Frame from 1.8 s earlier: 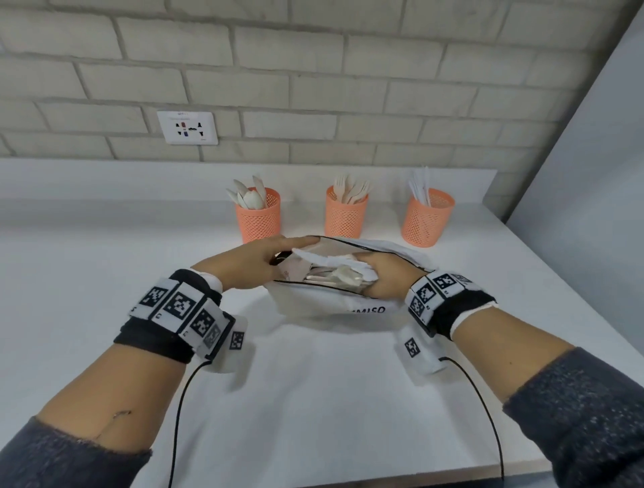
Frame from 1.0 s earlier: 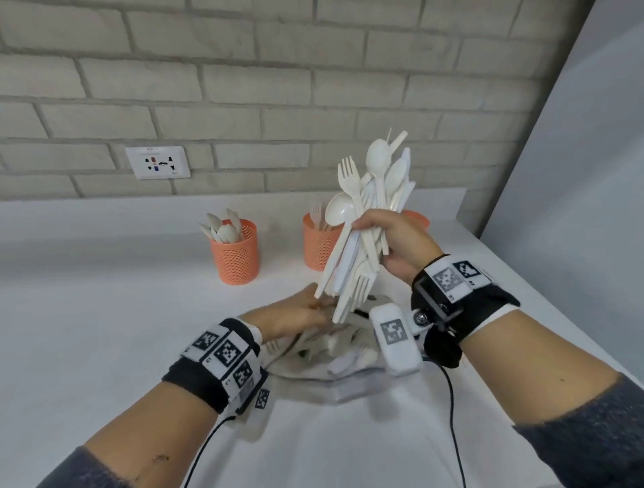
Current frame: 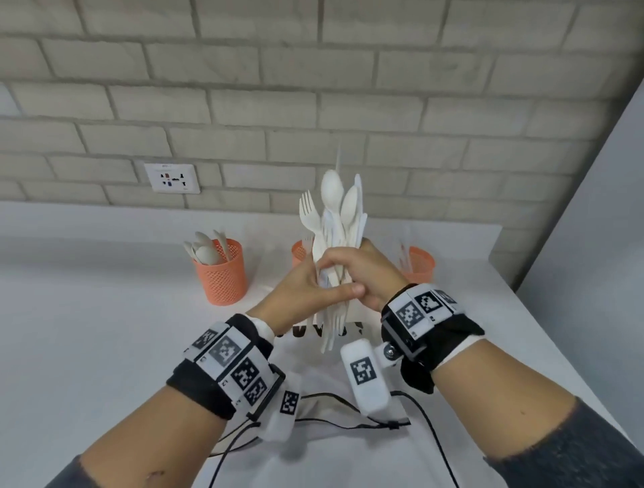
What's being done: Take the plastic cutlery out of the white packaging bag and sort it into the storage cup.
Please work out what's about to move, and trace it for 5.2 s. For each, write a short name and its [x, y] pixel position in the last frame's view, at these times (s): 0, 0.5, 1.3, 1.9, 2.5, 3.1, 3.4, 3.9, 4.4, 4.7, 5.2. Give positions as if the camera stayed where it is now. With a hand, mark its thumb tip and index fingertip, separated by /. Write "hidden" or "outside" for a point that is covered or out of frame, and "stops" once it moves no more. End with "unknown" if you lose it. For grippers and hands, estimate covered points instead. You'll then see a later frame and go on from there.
bundle of mixed white plastic cutlery: [332, 257] [291, 254] [227, 260] [230, 246] [258, 255] [272, 259] [277, 263] [280, 267] [297, 271] [319, 269] [322, 269]
white plastic spoon: hidden hidden hidden [285, 244] [265, 224] [286, 226] [296, 228] [306, 242] [315, 255] [345, 249] [346, 267]
small bunch of white plastic knives: hidden hidden hidden hidden hidden [280, 237] [289, 237] [310, 245] [359, 231] [442, 194] [396, 248]
left hand: [365, 287]/[352, 251] [317, 276]/[313, 249] [249, 284]/[245, 275] [260, 262]/[262, 250] [284, 245]/[288, 242] [296, 249]/[304, 245] [304, 253]/[312, 248] [307, 260]/[311, 252] [319, 273]/[316, 268] [345, 271]/[346, 255] [341, 292]/[350, 277]
right hand: [321, 262]/[312, 252] [260, 253]/[264, 259] [289, 311]/[294, 309] [290, 227]/[285, 224] [292, 294]/[282, 272] [316, 297]/[296, 267] [304, 277]/[298, 267] [328, 268]/[315, 257] [381, 254]/[379, 259] [430, 215]/[424, 213] [399, 212]/[398, 200]

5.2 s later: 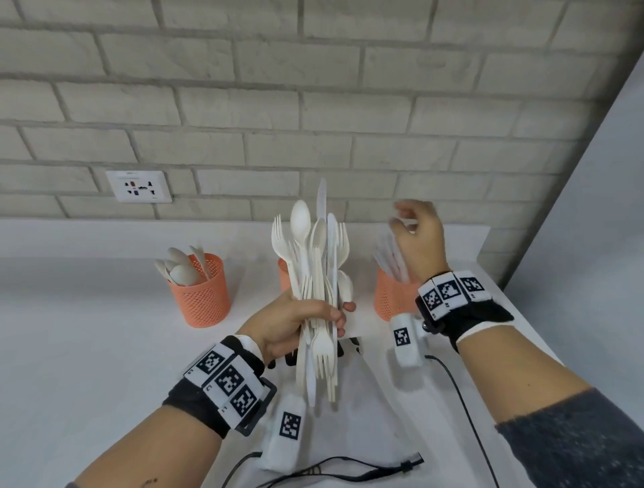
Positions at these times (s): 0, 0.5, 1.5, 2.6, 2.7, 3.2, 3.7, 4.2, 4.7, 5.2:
bundle of mixed white plastic cutlery: [317, 292] [309, 317] [281, 312] [223, 285] [232, 287] [218, 283] [252, 291] [303, 303] [305, 297] [282, 286]
white plastic spoon: [344, 289] [339, 318] [307, 300] hidden hidden hidden hidden hidden hidden hidden
small bunch of white plastic knives: hidden [357, 193] [338, 222] [322, 319] [324, 316] [334, 327] [349, 286] [441, 191] [394, 262] hidden
left hand: [341, 318]/[349, 298] [334, 344]/[345, 326] [309, 320]/[307, 305] [250, 270]/[242, 272] [256, 272]/[248, 274] [243, 268]/[236, 269] [277, 281]/[272, 276] [327, 292]/[328, 281] [333, 291]/[330, 278] [311, 276]/[311, 280]
right hand: [395, 220]/[392, 208] [372, 162]/[360, 168] [355, 188]/[348, 194] [300, 336]/[302, 339] [296, 328]/[297, 335] [312, 334]/[306, 343] [343, 293]/[331, 298] [430, 205]/[426, 206] [390, 231]/[406, 223] [306, 267]/[286, 263]

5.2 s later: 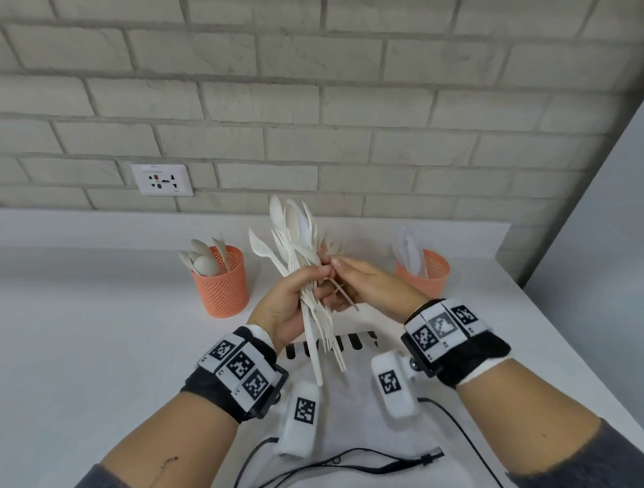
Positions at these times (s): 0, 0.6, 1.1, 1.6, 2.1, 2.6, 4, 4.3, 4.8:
bundle of mixed white plastic cutlery: [305, 277] [301, 267] [312, 284] [287, 273] [298, 282] [305, 274] [335, 295] [337, 288] [314, 277]
pair of white plastic knives: hidden hidden hidden hidden [319, 294] [332, 258] [472, 172] [433, 238] [413, 252]
left hand: [333, 268]/[333, 272] [331, 270]/[331, 255] [341, 276]/[337, 277] [313, 272]/[313, 266] [317, 266]/[326, 275] [325, 273]/[327, 268] [360, 295]/[354, 287] [364, 288]/[359, 280] [331, 265]/[337, 263]
right hand: [328, 259]/[308, 255] [314, 321]/[299, 306] [315, 339]/[309, 320] [297, 301]/[310, 281] [316, 293]/[308, 297] [328, 257]/[340, 269] [456, 186]/[449, 180] [417, 230]/[422, 231] [338, 273]/[336, 279]

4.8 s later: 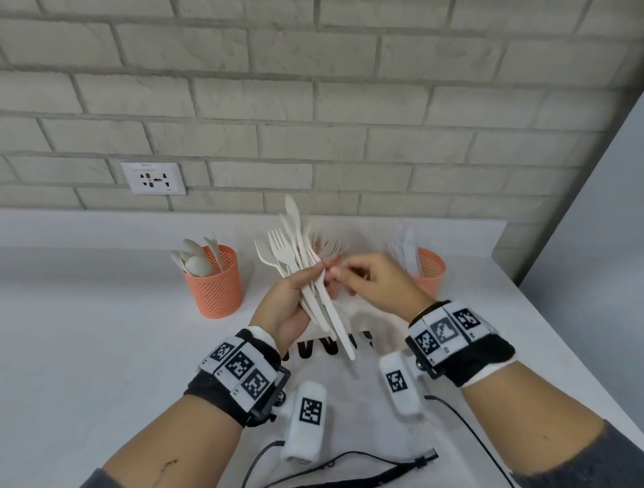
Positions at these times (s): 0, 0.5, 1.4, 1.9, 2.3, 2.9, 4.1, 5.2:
bundle of mixed white plastic cutlery: [307, 277] [251, 271] [277, 278] [296, 284] [299, 281] [296, 281] [237, 269] [236, 272]
bunch of white plastic forks: hidden [326, 296] [326, 284] [338, 277] [337, 269] [320, 253] [297, 273] [310, 255]
left hand: [325, 265]/[331, 263] [271, 259]/[274, 255] [297, 274]/[305, 271] [320, 288]/[327, 276] [321, 285]/[329, 284] [318, 295]/[323, 283] [244, 249]/[266, 255] [239, 238]/[253, 251]
right hand: [332, 273]/[330, 279] [343, 298]/[339, 307] [302, 298]/[299, 292] [306, 267]/[302, 276] [312, 261]/[305, 264] [302, 253]/[299, 258] [282, 283]/[274, 281] [313, 206]/[303, 227]

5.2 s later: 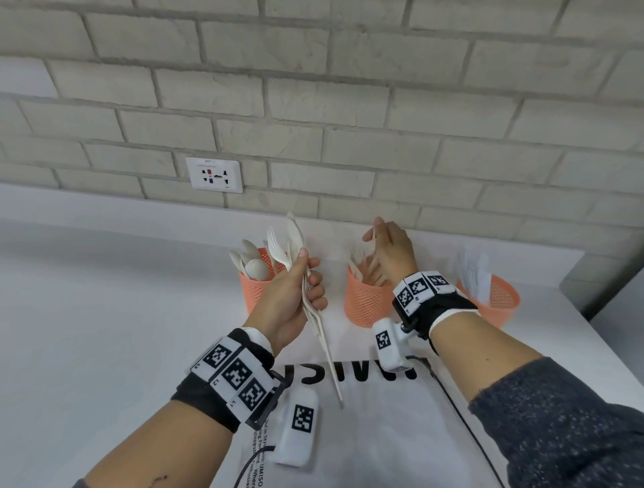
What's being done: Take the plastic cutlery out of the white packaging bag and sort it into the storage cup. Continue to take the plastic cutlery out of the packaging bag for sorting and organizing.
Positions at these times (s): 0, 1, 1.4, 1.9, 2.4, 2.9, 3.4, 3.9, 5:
white packaging bag with black zipper: [362, 433] [362, 433] [362, 433] [362, 433] [362, 433] [362, 433] [362, 433] [362, 433] [350, 418]
bundle of mixed white plastic cutlery: [300, 282] [298, 269] [305, 270] [319, 270] [309, 263] [309, 258] [325, 203] [281, 221] [260, 282]
pair of white plastic forks: hidden [351, 326] [362, 260] [393, 207] [369, 270] hidden hidden hidden hidden
left hand: [305, 247]/[318, 261] [316, 253]/[322, 262] [319, 262]/[328, 262] [327, 275]/[327, 278] [317, 265]/[318, 269] [321, 263]/[322, 274] [269, 235]/[243, 211] [280, 283]/[234, 235] outside/[328, 482]
right hand: [378, 219]/[366, 239] [329, 309]/[332, 292] [334, 273]/[335, 251] [388, 177]/[383, 170] [374, 226]/[377, 218] [329, 220]/[346, 198] [326, 187]/[373, 146] [281, 220]/[312, 189] [382, 485]/outside

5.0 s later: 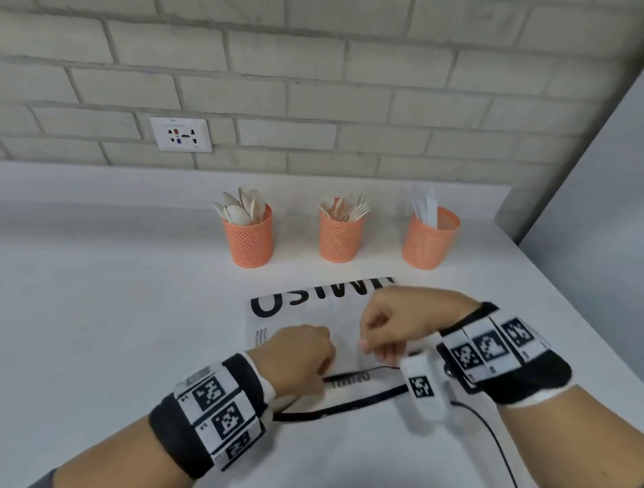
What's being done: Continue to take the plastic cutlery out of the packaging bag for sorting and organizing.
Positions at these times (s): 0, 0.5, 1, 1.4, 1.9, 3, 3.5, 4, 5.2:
white packaging bag with black zipper: [332, 342] [356, 325] [346, 318] [349, 316] [346, 314] [340, 310] [345, 317] [339, 331] [316, 308]
bunch of white plastic forks, spoons and knives: hidden hidden hidden hidden [325, 320] [329, 317] [337, 300] [373, 262] [425, 238]
left hand: [326, 379]/[321, 363] [315, 308]/[336, 279] [295, 309]/[339, 274] [289, 298]/[327, 262] [282, 297]/[322, 260] [274, 297]/[312, 261] [284, 309]/[319, 269] [278, 307]/[305, 281] [319, 342]/[323, 316]
right hand: [362, 346]/[369, 357] [372, 357]/[358, 346] [361, 314]/[345, 274] [362, 341]/[335, 297] [354, 349]/[333, 309] [350, 339]/[330, 327] [361, 329]/[334, 277] [353, 301]/[352, 280] [403, 231]/[414, 238]

